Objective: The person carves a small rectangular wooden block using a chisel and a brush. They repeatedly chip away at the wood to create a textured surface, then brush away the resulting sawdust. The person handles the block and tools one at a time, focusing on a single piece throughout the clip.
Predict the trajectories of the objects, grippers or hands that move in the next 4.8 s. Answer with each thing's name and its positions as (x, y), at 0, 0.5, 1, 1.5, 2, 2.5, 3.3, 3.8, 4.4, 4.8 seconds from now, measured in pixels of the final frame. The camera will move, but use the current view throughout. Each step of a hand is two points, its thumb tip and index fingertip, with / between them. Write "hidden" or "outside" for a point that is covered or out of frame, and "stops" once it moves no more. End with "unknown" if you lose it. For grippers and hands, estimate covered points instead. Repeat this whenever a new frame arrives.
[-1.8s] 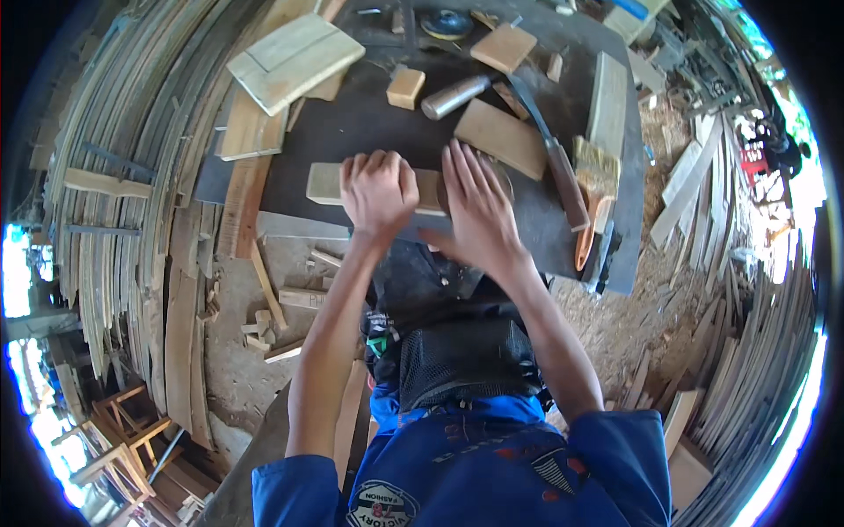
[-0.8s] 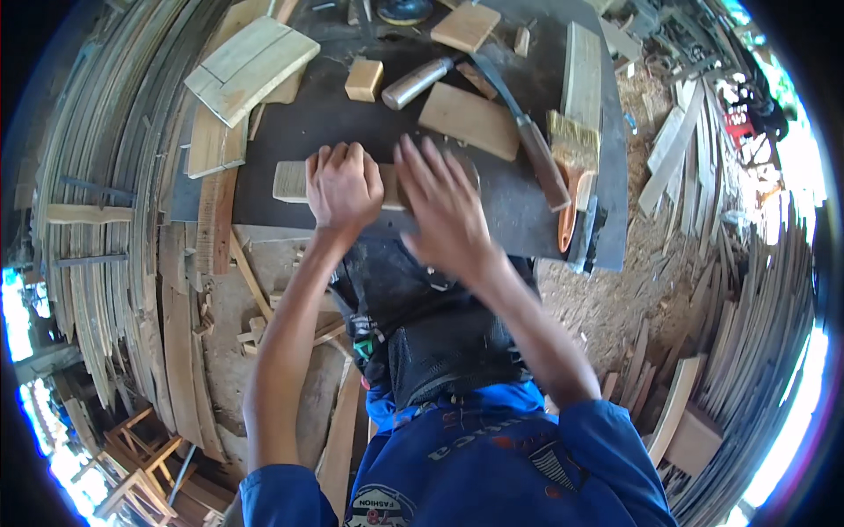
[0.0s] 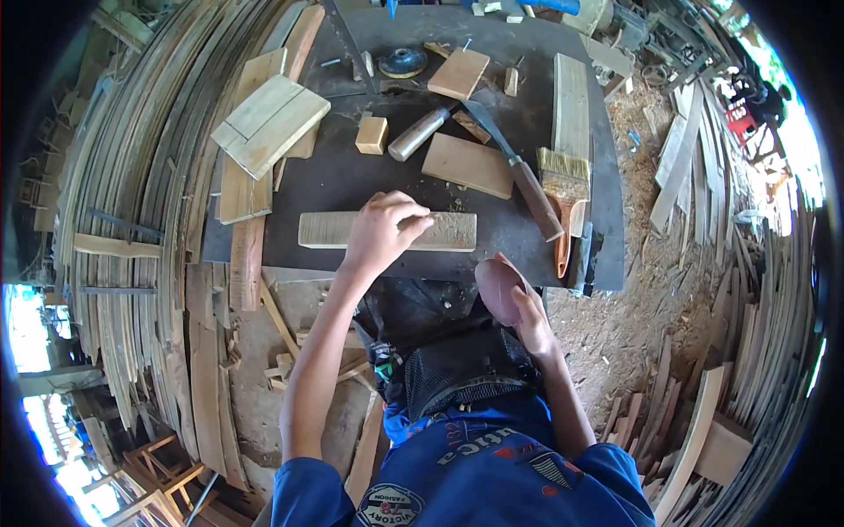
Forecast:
long rectangular wooden block: (388, 231) (369, 241) (418, 293) (430, 305) (417, 310) (424, 312) (422, 315) (470, 302) (487, 276) (508, 279)
round sandpaper disc: (500, 290) (420, 243) (423, 270) (444, 253) (440, 253) (431, 286) (425, 281) (467, 271) (449, 237) (457, 250)
left hand: (428, 222)/(422, 212) (331, 263)/(312, 224) (411, 355)/(350, 288) (426, 373)/(362, 308) (408, 377)/(346, 319) (404, 378)/(343, 321) (464, 331)/(367, 262) (468, 336)/(452, 241) (438, 286)/(444, 225) (441, 224)/(478, 193)
right hand: (512, 289)/(497, 262) (413, 262)/(408, 223) (446, 270)/(423, 241) (470, 248)/(451, 243) (462, 241)/(445, 244) (466, 260)/(439, 248) (415, 319)/(401, 274) (456, 282)/(500, 199) (499, 260)/(479, 251) (536, 284)/(512, 274)

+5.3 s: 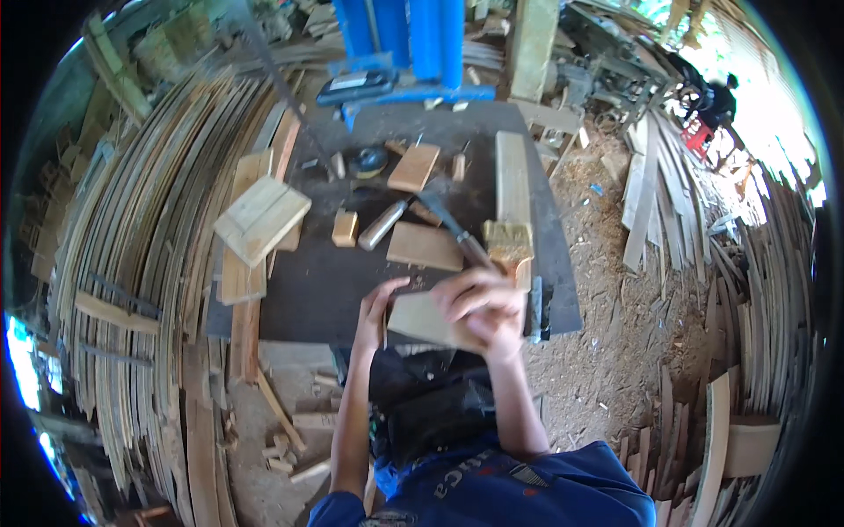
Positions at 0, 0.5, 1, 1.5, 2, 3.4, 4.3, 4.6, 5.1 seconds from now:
long rectangular wooden block: (433, 321) (445, 318) (406, 366) (442, 323) (456, 321) (449, 319) (448, 319) (456, 323) (439, 318)
round sandpaper disc: (386, 320) (379, 319) (394, 320) (413, 320) (424, 330) (411, 307) (410, 307) (422, 309) (396, 304)
left hand: (384, 288)/(405, 282) (375, 287)/(399, 285) (396, 309)/(409, 277) (414, 298)/(444, 267) (426, 309)/(456, 259) (404, 298)/(424, 282) (399, 306)/(424, 283) (413, 319)/(436, 281) (384, 297)/(408, 287)
right hand: (471, 319)/(450, 316) (530, 304)/(515, 305) (408, 369)/(392, 367) (472, 313)/(451, 306) (494, 309)/(466, 302) (493, 308)/(467, 303) (489, 306)/(461, 303) (494, 307)/(462, 306) (477, 303)/(449, 301)

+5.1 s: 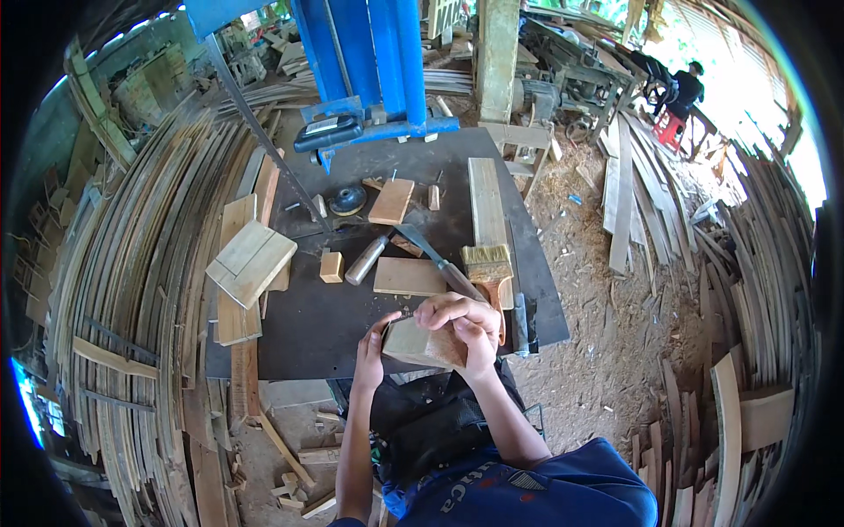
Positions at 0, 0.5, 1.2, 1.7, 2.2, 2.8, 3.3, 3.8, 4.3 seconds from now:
long rectangular wooden block: (422, 343) (434, 344) (427, 345) (426, 351) (425, 354) (420, 349) (407, 365) (408, 363) (428, 347)
round sandpaper disc: (385, 335) (406, 337) (383, 336) (389, 344) (392, 344) (381, 340) (376, 346) (375, 347) (385, 342)
left hand: (372, 329)/(396, 318) (389, 351)/(416, 312) (374, 332)/(394, 301) (354, 351)/(378, 302) (356, 363)/(383, 304) (365, 339)/(383, 312) (360, 337)/(383, 316) (360, 337)/(385, 316) (373, 341)/(398, 306)
right hand: (456, 324)/(430, 326) (465, 324)/(436, 327) (472, 331)/(439, 333) (459, 337)/(427, 339) (460, 348)/(427, 342) (456, 344)/(426, 337) (425, 364)/(399, 352) (423, 368)/(399, 352) (461, 345)/(425, 322)

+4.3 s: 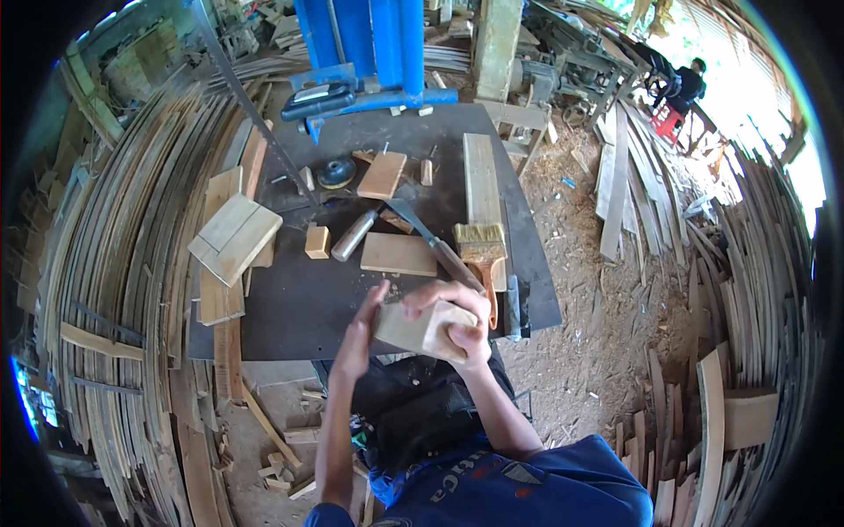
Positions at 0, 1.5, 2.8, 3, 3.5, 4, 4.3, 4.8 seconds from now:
long rectangular wooden block: (422, 328) (428, 329) (427, 329) (429, 330) (431, 329) (428, 332) (426, 351) (417, 351)
round sandpaper disc: (374, 320) (380, 316) (388, 320) (390, 320) (445, 361) (445, 334) (419, 347) (383, 330)
left hand: (363, 319)/(390, 282) (372, 324)/(394, 280) (383, 318)/(398, 280) (373, 319)/(389, 282) (477, 394)/(438, 301) (435, 337)/(436, 274) (396, 342)/(430, 284) (356, 329)/(397, 289)
right hand: (458, 328)/(419, 301) (488, 326)/(444, 299) (493, 327)/(445, 297) (501, 326)/(453, 295) (528, 322)/(484, 300) (518, 333)/(469, 313) (498, 356)/(449, 332) (457, 370)/(414, 350)

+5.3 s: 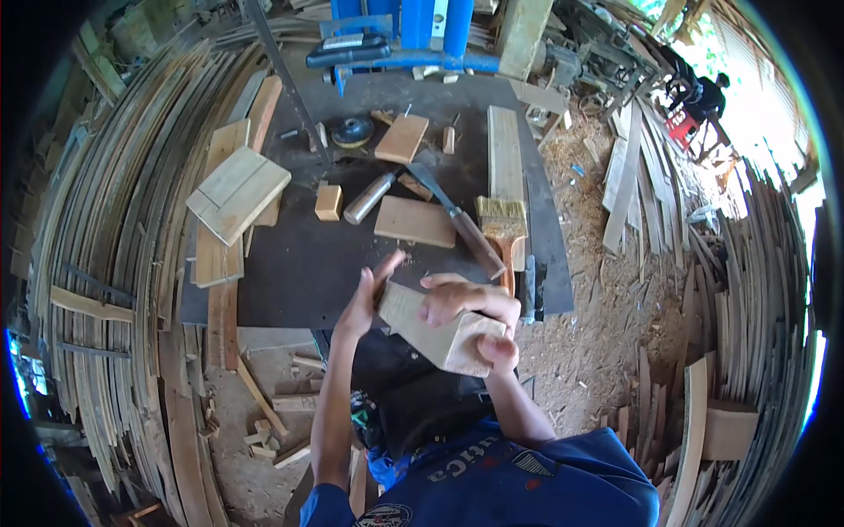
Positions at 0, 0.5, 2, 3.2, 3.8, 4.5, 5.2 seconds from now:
long rectangular wooden block: (433, 328) (438, 337) (442, 332) (436, 336) (454, 350) (424, 339) (454, 299)
round sandpaper disc: (380, 295) hidden (383, 304) (378, 303) (415, 319) (382, 303) (390, 282)
left hand: (364, 280)/(413, 254) (365, 278)/(405, 282) (371, 295)/(412, 274) (371, 297)/(401, 291) (404, 321)/(428, 298) (372, 299)/(401, 290) (392, 267)/(409, 274)
right hand: (490, 356)/(434, 321) (471, 356)/(418, 319) (494, 337)/(448, 320) (482, 356)/(446, 331) (485, 356)/(458, 331) (468, 362)/(442, 335) (514, 301)/(490, 277)

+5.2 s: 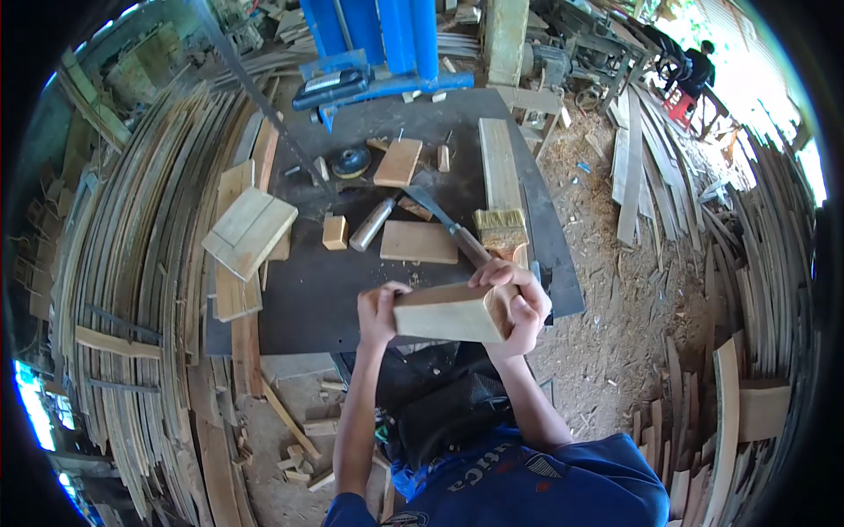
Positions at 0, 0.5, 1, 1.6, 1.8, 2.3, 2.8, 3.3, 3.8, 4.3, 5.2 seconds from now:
long rectangular wooden block: (448, 314) (460, 318) (480, 302) (477, 306) (463, 313) (467, 299) (466, 319) (453, 344) (461, 345) (439, 335) (450, 345)
round sandpaper disc: (397, 303) (423, 311) (416, 295) (426, 300) (432, 317) (384, 311) (408, 313) (409, 312) (426, 315) (389, 310) (415, 331)
left hand: (397, 289)/(416, 293) (421, 306)/(434, 247) (413, 294)/(405, 236) (407, 303)/(392, 245) (418, 324)/(407, 249) (367, 287)/(388, 263) (394, 287)/(425, 257) (407, 285)/(424, 283) (421, 317)/(435, 298) (376, 302)/(407, 289) (382, 317)/(412, 272)
right hand: (505, 310)/(482, 289) (502, 309)/(477, 290) (529, 295)/(513, 274) (520, 298)/(509, 273) (514, 304)/(500, 277) (545, 286)/(534, 260) (526, 314)/(508, 293) (485, 347)/(458, 335) (485, 346)/(460, 328) (485, 345)/(460, 325) (478, 355)/(451, 337)

